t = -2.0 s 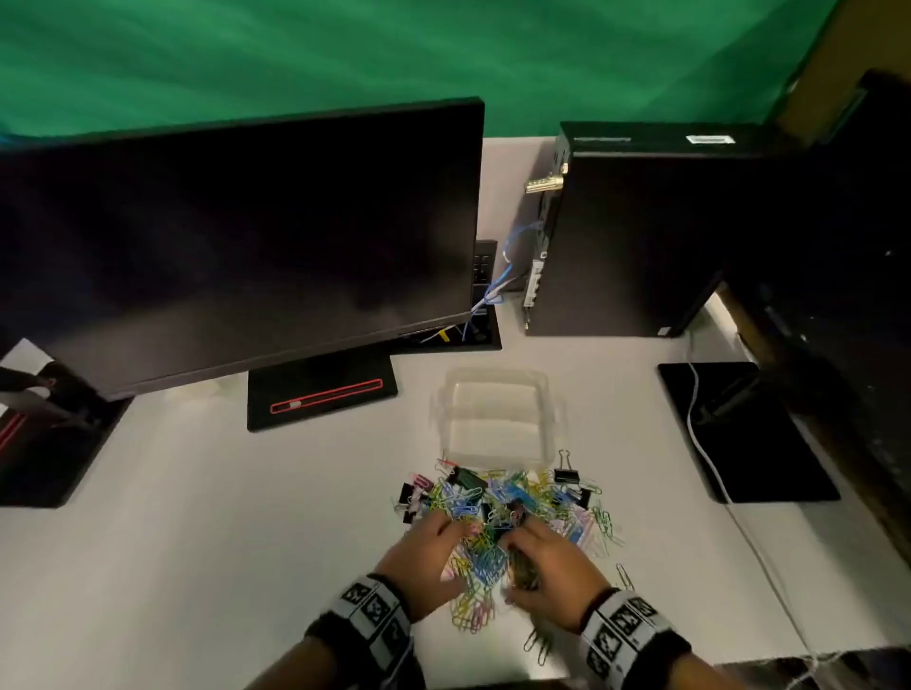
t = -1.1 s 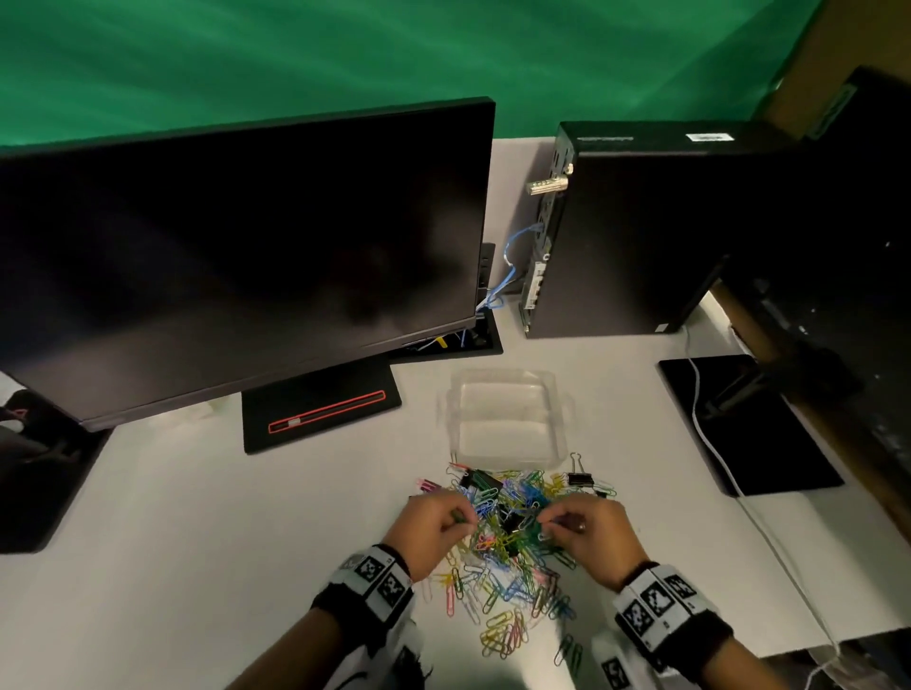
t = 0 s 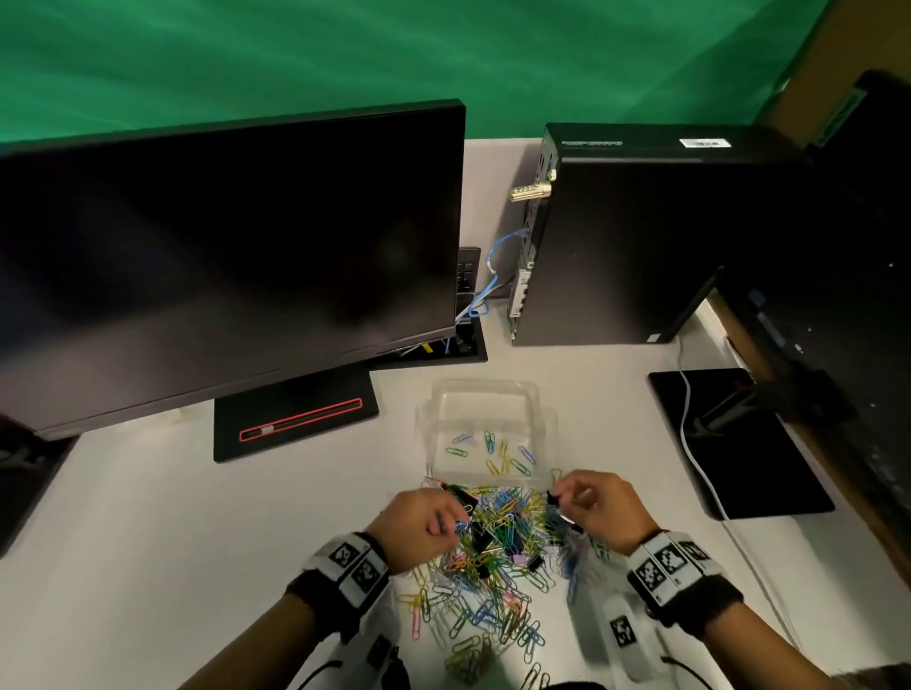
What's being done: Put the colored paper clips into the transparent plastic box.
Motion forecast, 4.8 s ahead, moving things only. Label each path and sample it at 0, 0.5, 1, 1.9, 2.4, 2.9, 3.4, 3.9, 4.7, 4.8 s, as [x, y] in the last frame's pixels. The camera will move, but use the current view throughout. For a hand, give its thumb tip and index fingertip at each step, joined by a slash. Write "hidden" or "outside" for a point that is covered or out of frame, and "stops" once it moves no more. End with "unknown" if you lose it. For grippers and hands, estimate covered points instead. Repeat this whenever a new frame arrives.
pile of colored paper clips: [495, 558] [493, 547] [485, 561] [485, 561] [485, 561] [477, 560] [481, 546] [483, 542] [489, 558] [489, 558]
pinch of colored paper clips: hidden hidden hidden hidden hidden hidden hidden [456, 572] [455, 460] [460, 451]
pinch of colored paper clips: hidden hidden hidden hidden hidden hidden hidden [514, 570] [515, 523] [517, 486]
left hand: [460, 535]/[469, 519] [480, 581]/[491, 552] [452, 537]/[463, 534] [446, 451]/[461, 440] [445, 544]/[454, 517] [426, 643]/[458, 552] [490, 677]/[477, 542] [446, 570]/[462, 555] [453, 447]/[471, 447] [455, 440]/[473, 437]
right hand: [559, 507]/[553, 502] [518, 583]/[527, 525] [555, 559]/[554, 546] [522, 453]/[512, 447] [524, 463]/[503, 451] [534, 689]/[497, 568] [494, 603]/[493, 565] [516, 582]/[505, 556] [518, 522]/[507, 517] [518, 488]/[508, 483]

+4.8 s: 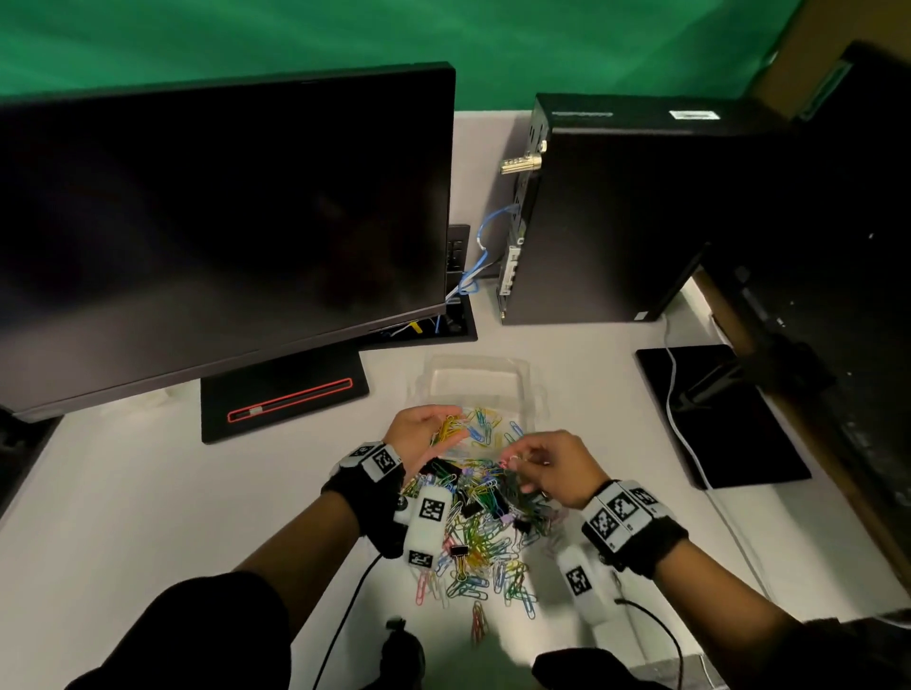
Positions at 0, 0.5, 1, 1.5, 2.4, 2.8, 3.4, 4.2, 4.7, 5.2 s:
pinch of colored paper clips: [508, 461] [486, 420] hidden hidden hidden hidden hidden hidden hidden hidden
pinch of colored paper clips: hidden hidden hidden hidden hidden hidden hidden [517, 480] [505, 440] [489, 414]
left hand: [446, 418]/[464, 414] [445, 409]/[458, 401] [446, 555]/[455, 484] [444, 518]/[446, 499] [439, 433]/[449, 423] [452, 412]/[459, 407] [449, 502]/[459, 482] [474, 512]/[484, 477] [451, 494]/[462, 483] [448, 429]/[459, 427]
right hand: [509, 463]/[499, 458] [506, 420]/[483, 413] [491, 537]/[471, 480] [488, 511]/[483, 504] [503, 416]/[492, 405] [526, 433]/[509, 419] [521, 526]/[472, 473] [521, 481]/[511, 479] [512, 424]/[496, 425] [510, 412]/[493, 408]

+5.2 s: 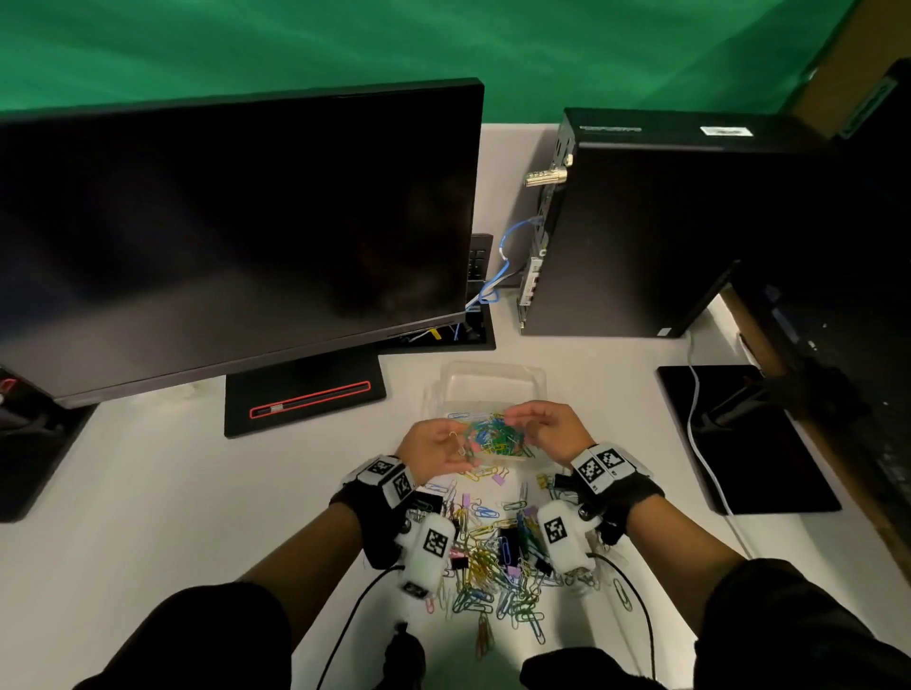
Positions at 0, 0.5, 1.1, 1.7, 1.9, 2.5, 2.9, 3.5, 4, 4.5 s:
pile of colored paper clips: [494, 552] [494, 552] [485, 574] [476, 621] [476, 621] [476, 621] [476, 621] [476, 621] [491, 568] [494, 563]
large black binder clip: [510, 545] [510, 545] [516, 546] [524, 541] [524, 530] [508, 494] [374, 471] [349, 482] stops
left hand: [462, 437]/[473, 435] [462, 435]/[475, 417] [469, 552]/[481, 528] [498, 533]/[497, 528] [502, 527]/[503, 508] [477, 486]/[483, 508] [344, 458]/[352, 486] [338, 468]/[313, 455] [492, 556]/[504, 494] [478, 538]/[506, 530]
right hand: [525, 423]/[508, 418] [537, 489]/[520, 478] [508, 574]/[498, 522] [512, 569]/[510, 525] [514, 561]/[509, 523] [530, 524]/[514, 495] [498, 575]/[498, 494] [505, 520]/[496, 515] [537, 427]/[522, 427] [537, 443]/[515, 432]

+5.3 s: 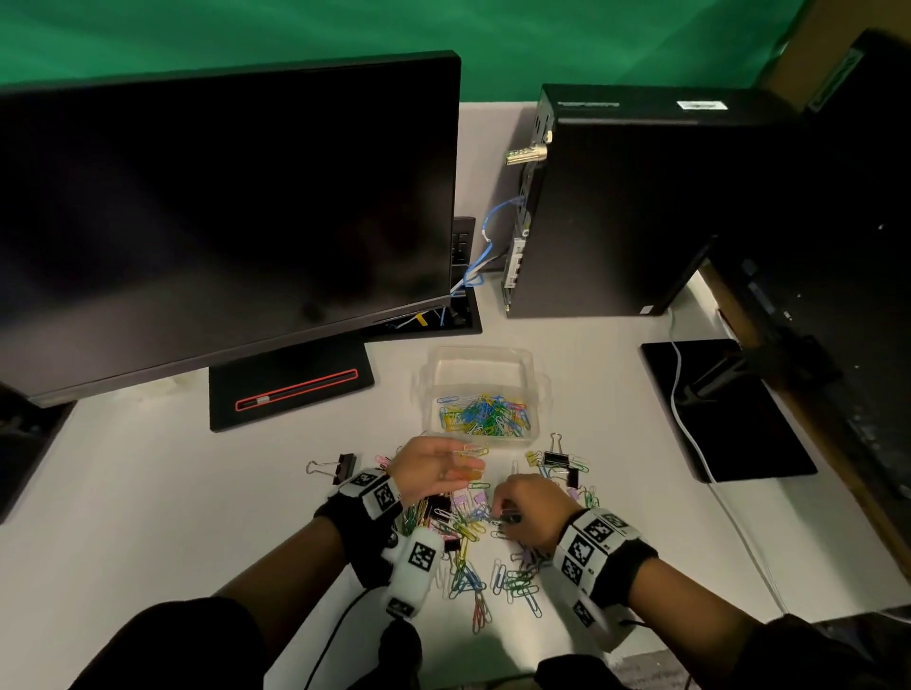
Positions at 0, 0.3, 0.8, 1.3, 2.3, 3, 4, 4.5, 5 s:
pile of colored paper clips: [481, 538] [481, 538] [481, 538] [477, 534] [443, 553] stops
pinch of colored paper clips: hidden hidden hidden hidden hidden hidden [483, 511] [517, 420] [506, 411]
left hand: [466, 458]/[476, 447] [463, 418]/[475, 409] [456, 401]/[466, 390] [472, 549]/[480, 496] [465, 462]/[473, 463] [460, 395]/[485, 405] [426, 561]/[445, 521] [419, 509]/[433, 510] [457, 413]/[467, 405]
right hand: [507, 522]/[494, 513] [514, 482]/[499, 482] [514, 400]/[498, 395] [511, 564]/[488, 500] [519, 440]/[508, 441] [522, 474]/[505, 462] [489, 518]/[474, 512] [521, 423]/[504, 413] [532, 409]/[512, 393]

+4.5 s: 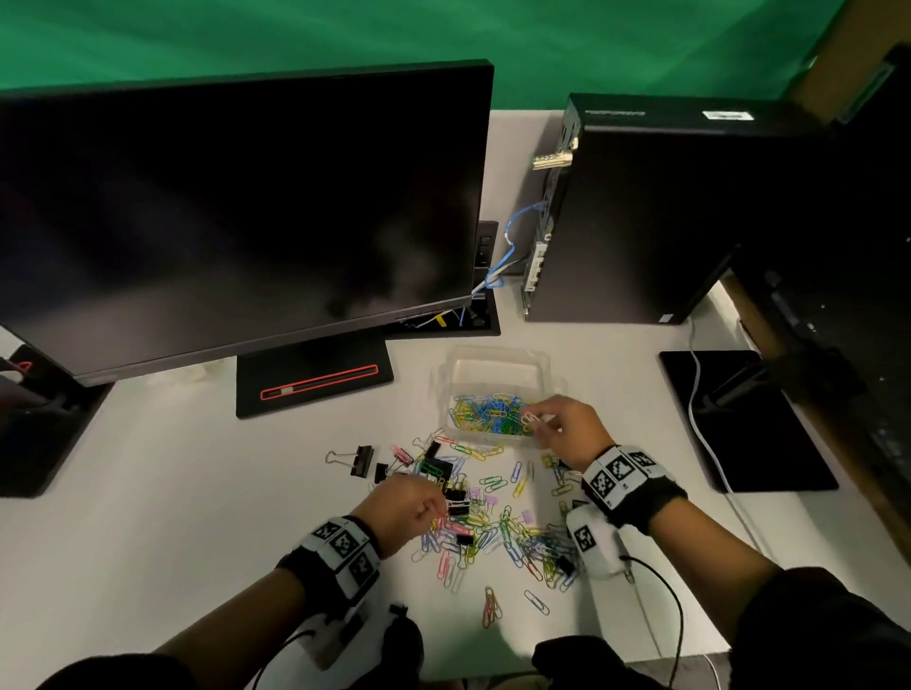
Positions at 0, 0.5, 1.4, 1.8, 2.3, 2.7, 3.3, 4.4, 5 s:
large black binder clip: [437, 468] [436, 469] [435, 472] [440, 496] [449, 493] [436, 472] [422, 450] [465, 445] [485, 433]
small black binder clip: hidden hidden [454, 496] [477, 504] [469, 503] [482, 494] [540, 456] [571, 482] [571, 482]
left hand: [434, 502]/[447, 505] [474, 410]/[484, 403] [430, 494]/[444, 455] [449, 527]/[439, 482] [462, 514]/[453, 481] [442, 474]/[449, 465] [422, 454]/[435, 446] [459, 451]/[448, 475] [476, 434]/[472, 447]
right hand: [536, 423]/[520, 412] [548, 410]/[528, 394] [456, 520]/[445, 487] [474, 519]/[477, 500] [467, 510]/[462, 485] [485, 504]/[477, 485] [528, 463]/[540, 451] [476, 454]/[490, 483] [494, 441]/[509, 471]

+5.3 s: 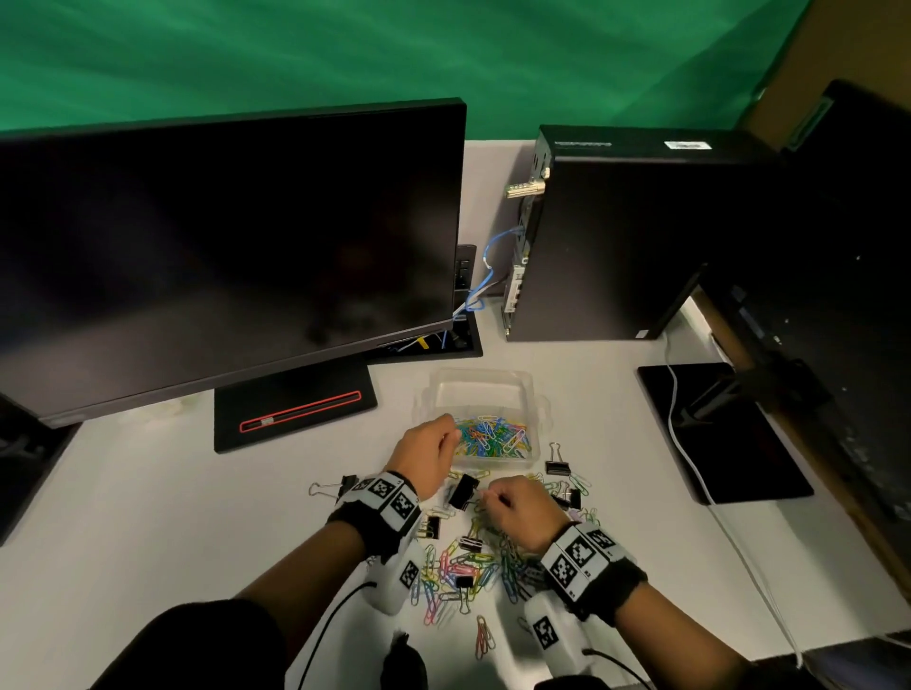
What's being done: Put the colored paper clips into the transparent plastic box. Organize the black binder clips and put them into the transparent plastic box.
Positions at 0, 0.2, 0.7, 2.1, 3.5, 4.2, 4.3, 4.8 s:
pile of colored paper clips: [470, 562] [470, 562] [470, 562] [437, 570] [466, 559] stops
large black binder clip: [463, 491] [498, 476] [610, 469] [594, 480] [594, 480] [594, 480] [594, 480] hidden
small black binder clip: [433, 526] [433, 526] [433, 526] [325, 525] [325, 521] hidden hidden hidden
left hand: [455, 429]/[448, 445] [462, 412]/[450, 431] [437, 492]/[442, 481] [348, 524]/[331, 501] [442, 509]/[451, 510] [454, 419]/[469, 413] [450, 422]/[466, 416] [424, 550]/[441, 513]
right hand: [479, 490]/[497, 519] [515, 479]/[528, 510] [624, 478]/[626, 507] [427, 605]/[404, 553] [476, 509]/[465, 477] [471, 521]/[460, 512] [471, 511]/[465, 502] [511, 422]/[497, 416]

